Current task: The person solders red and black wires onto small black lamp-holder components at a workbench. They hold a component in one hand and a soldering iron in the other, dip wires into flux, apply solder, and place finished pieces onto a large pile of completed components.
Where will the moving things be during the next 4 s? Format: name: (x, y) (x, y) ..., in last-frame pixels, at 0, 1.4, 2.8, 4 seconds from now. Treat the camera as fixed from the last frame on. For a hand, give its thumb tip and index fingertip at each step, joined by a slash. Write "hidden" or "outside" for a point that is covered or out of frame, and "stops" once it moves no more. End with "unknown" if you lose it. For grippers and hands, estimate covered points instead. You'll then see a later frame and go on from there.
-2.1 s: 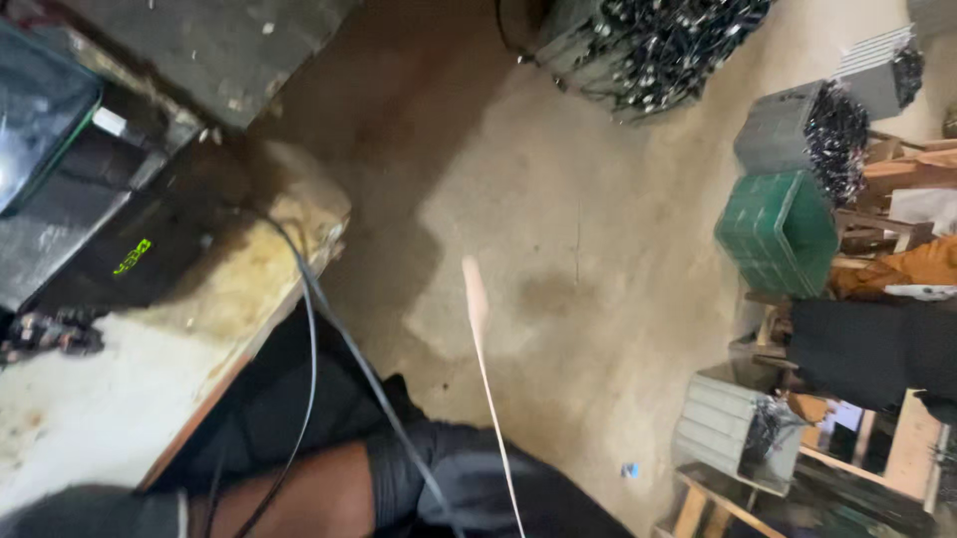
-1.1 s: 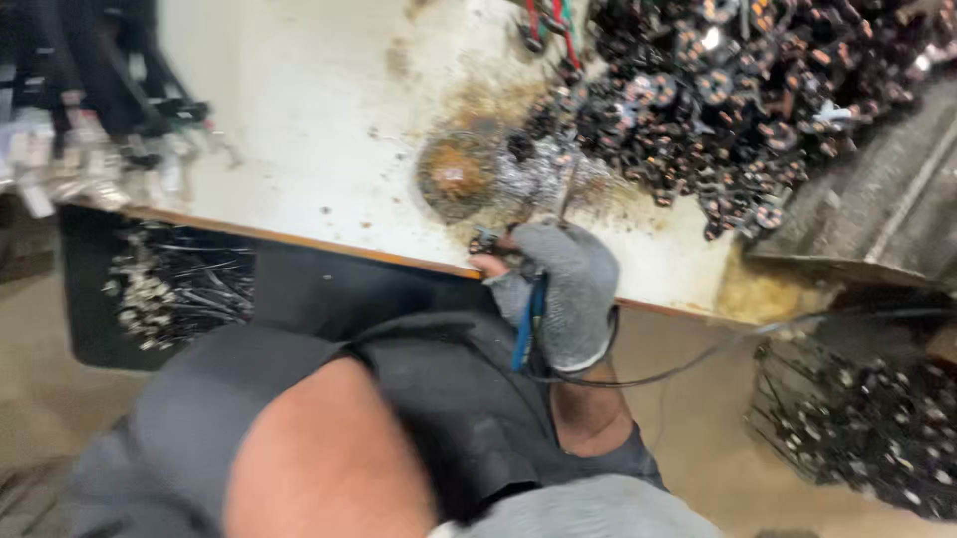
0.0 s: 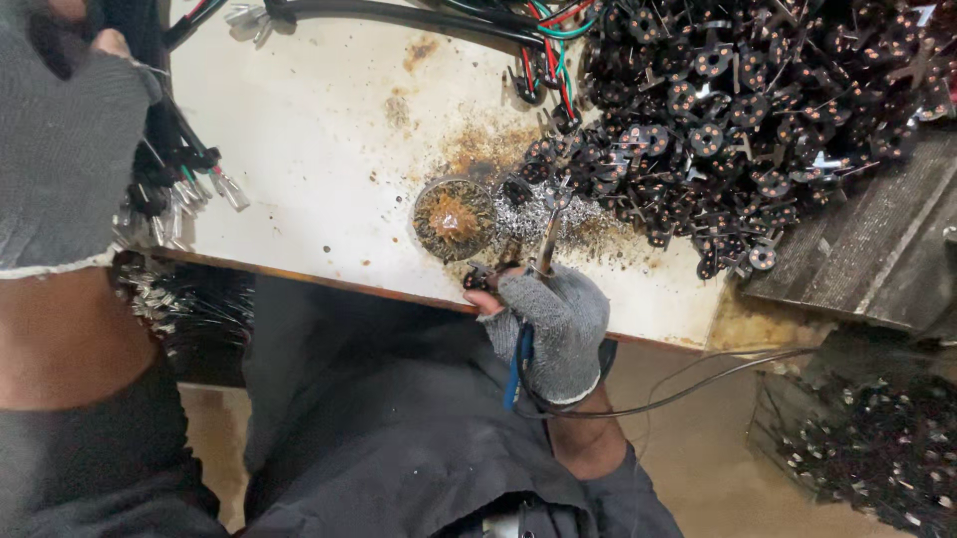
blue-handled soldering iron: (532, 306) (584, 362) (556, 322) (521, 325)
small round black lamp-holder component: (478, 279) (474, 280) (474, 280) (456, 283)
black cable with red and green wires: hidden (461, 346) (371, 244) (430, 316)
left hand: (120, 56)/(101, 41) (469, 362)/(466, 342) (414, 247)/(391, 242) (433, 329)/(434, 305)
right hand: (470, 299)/(502, 285) (493, 346)/(507, 339) (482, 309)/(516, 300) (475, 302)/(493, 296)

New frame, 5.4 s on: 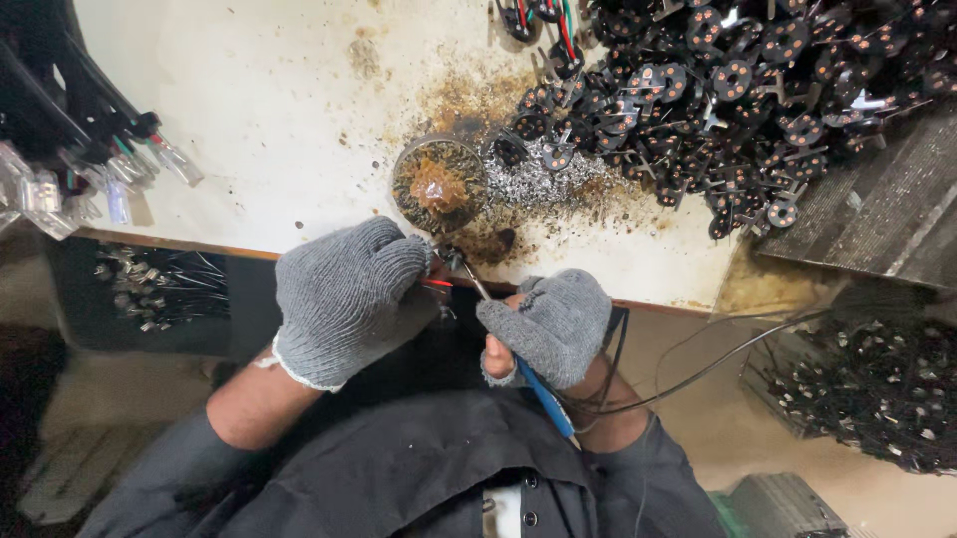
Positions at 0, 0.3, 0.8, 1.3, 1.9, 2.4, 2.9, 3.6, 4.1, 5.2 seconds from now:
blue-handled soldering iron: (513, 347) (521, 341) (534, 332) (533, 335) (539, 331) (544, 331) (535, 341) (526, 340) (521, 345) (541, 337)
right hand: (485, 336)/(480, 313) (488, 333)/(487, 306) (496, 327)/(497, 297) (506, 326)/(506, 298) (505, 320)/(509, 291) (512, 321)/(513, 290) (509, 335)/(507, 309) (500, 328)/(498, 304) (498, 333)/(497, 311) (510, 324)/(514, 301)

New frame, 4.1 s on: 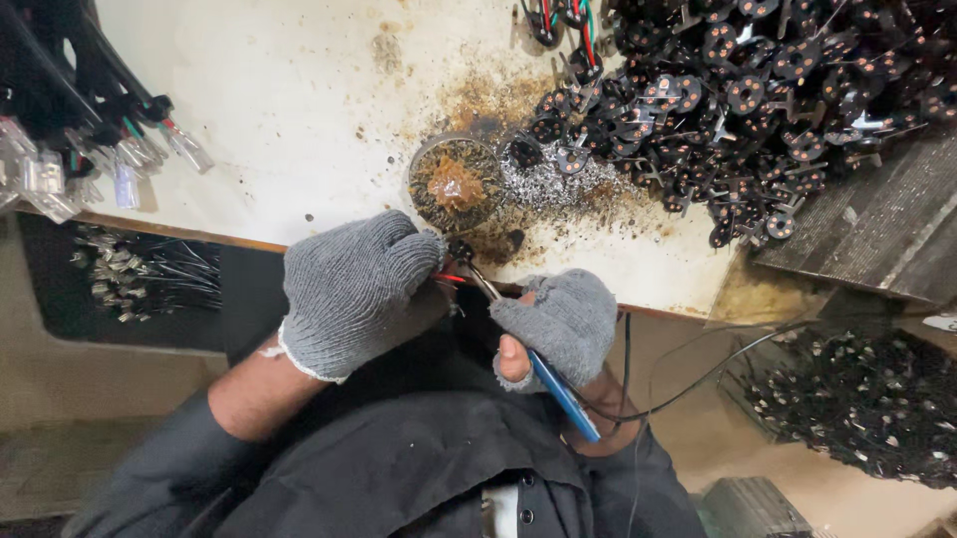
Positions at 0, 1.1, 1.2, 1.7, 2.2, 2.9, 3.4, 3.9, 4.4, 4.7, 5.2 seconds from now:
blue-handled soldering iron: (525, 345) (545, 338) (545, 336) (552, 291) (571, 300) (563, 285) (633, 307) (574, 308) (578, 326) (599, 315) (592, 299)
small round black lamp-holder component: (461, 253) (461, 253) (461, 253) (461, 253) (459, 254) (473, 259) (472, 264) (494, 252) (482, 252) (375, 155) (382, 93)
black cable with red and green wires: (446, 278) (447, 274) (445, 272) (445, 274) (447, 277) (441, 266) (433, 297) (461, 300) (453, 308) (368, 243) (354, 169)
left hand: (443, 287)/(428, 267) (439, 284)/(433, 258) (442, 283)/(436, 256) (441, 284)/(426, 263) (442, 290)/(431, 265) (442, 300)/(436, 261) (435, 310)/(426, 303) (455, 316)/(450, 315) (468, 326)/(447, 315) (415, 254)/(386, 257) (397, 193)/(371, 184)
right hand: (503, 333)/(501, 311) (515, 324)/(520, 302) (510, 319)/(521, 297) (494, 280)/(509, 263) (494, 281)/(542, 265) (491, 270)/(548, 254) (558, 316)/(571, 287) (482, 307)/(528, 293) (490, 331)/(511, 311) (507, 292)/(577, 291) (513, 275)/(596, 280)

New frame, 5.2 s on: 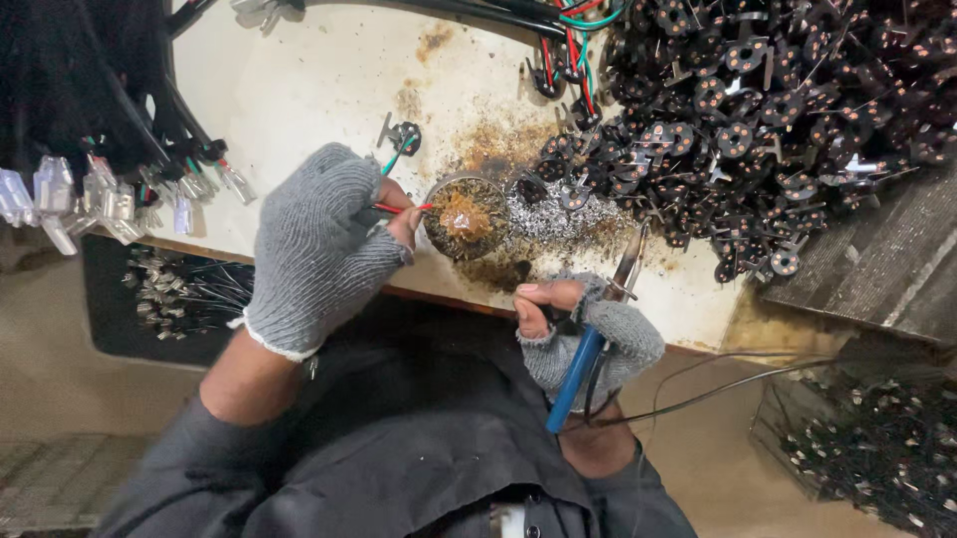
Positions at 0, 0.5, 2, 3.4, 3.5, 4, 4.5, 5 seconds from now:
blue-handled soldering iron: (595, 329) (590, 325) (529, 324) (534, 376) (534, 374) (522, 378) (532, 374) (534, 376)
small round black lamp-holder component: (404, 138) (405, 147) (471, 287) stops
black cable with red and green wires: (377, 203) (374, 209) (451, 296) (455, 287) stops
left hand: (414, 225)/(391, 217) (412, 228)/(389, 221) (449, 314)/(439, 302) (456, 303)/(447, 289) stops
right hand: (521, 303)/(598, 310) (518, 301)/(585, 298) (472, 303)/(488, 283) (497, 362)/(509, 340) (500, 359)/(510, 340) (498, 362)/(504, 343) (507, 361)/(508, 340) (506, 369)/(510, 346)

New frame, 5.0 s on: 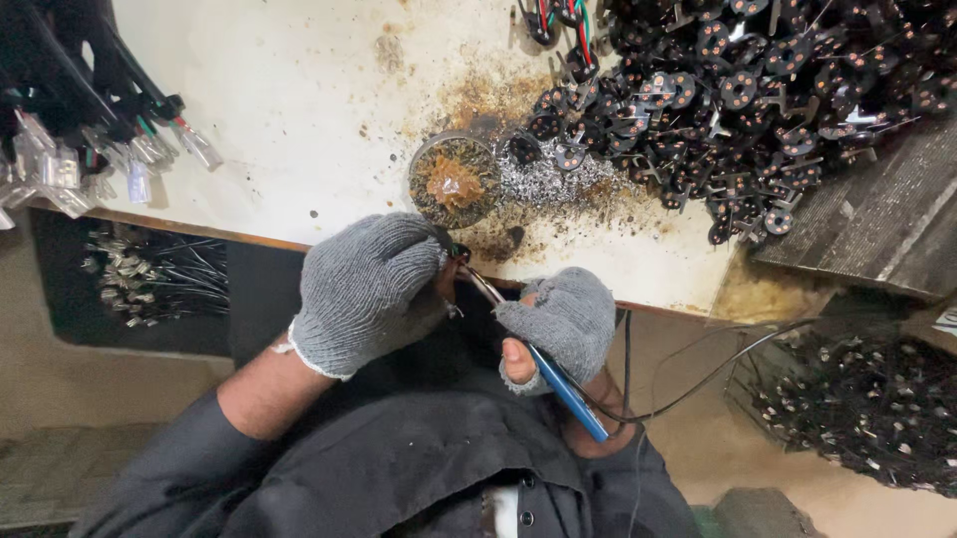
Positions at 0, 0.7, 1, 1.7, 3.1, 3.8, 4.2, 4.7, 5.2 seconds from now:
blue-handled soldering iron: (529, 345) (519, 348) (522, 346) (629, 253) (572, 274) (544, 279) (534, 309) (510, 302) (576, 277)
black cable with red and green wires: (450, 257) (449, 257) (450, 257) (450, 257) (451, 256) (450, 259) (402, 303) hidden hidden
small round black lamp-holder component: hidden hidden hidden hidden (506, 240) (503, 252) (509, 242) (500, 261) (492, 279)
left hand: (449, 273)/(442, 258) (448, 275)/(443, 261) (448, 277)/(443, 260) (451, 271)/(440, 267) (449, 269)/(439, 262) (438, 272)/(438, 259) (376, 332)/(383, 295) (433, 35)/outside (469, 300)/(462, 279)
right hand: (500, 340)/(503, 316) (486, 338)/(489, 317) (492, 338)/(494, 319) (573, 212)/(601, 206) (513, 256)/(543, 243) (513, 267)/(515, 249) (508, 292)/(499, 265) (492, 296)/(487, 295) (508, 264)/(535, 253)

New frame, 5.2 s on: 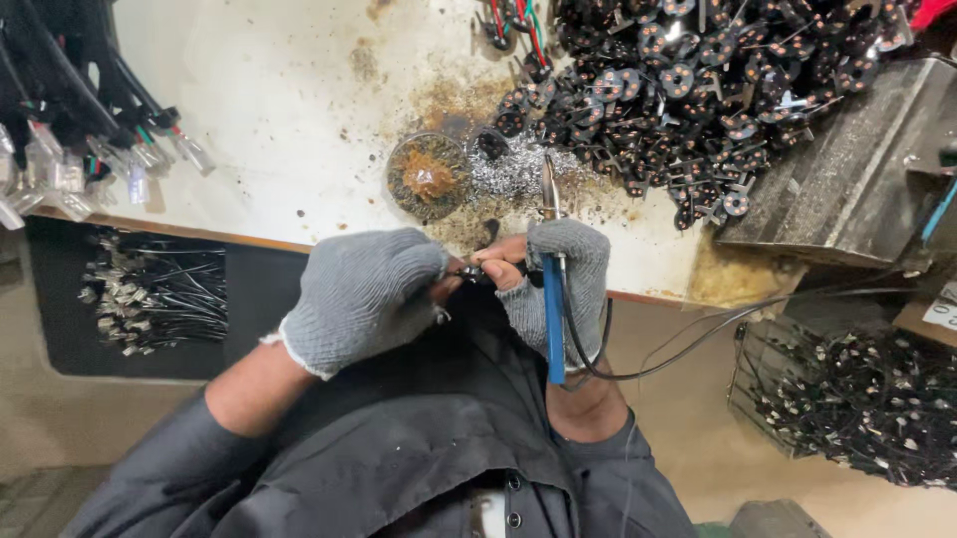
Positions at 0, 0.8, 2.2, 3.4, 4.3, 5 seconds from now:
blue-handled soldering iron: (552, 266) (539, 307) (534, 269) (600, 321) (550, 310) (555, 291)
small round black lamp-holder component: (473, 272) (463, 277) (473, 242) stops
black cable with red and green wires: hidden hidden hidden (457, 318) (450, 341) (435, 310)
left hand: (452, 292)/(444, 272) (450, 288)/(443, 269) (318, 219)/(296, 226) (378, 362)/(383, 332) (432, 342)/(406, 344) (459, 325)/(441, 313)
right hand: (488, 258)/(512, 245) (472, 287)/(488, 273) (471, 251)/(499, 243) (513, 307)/(522, 290) (476, 332)/(490, 313) (474, 316)/(490, 294)

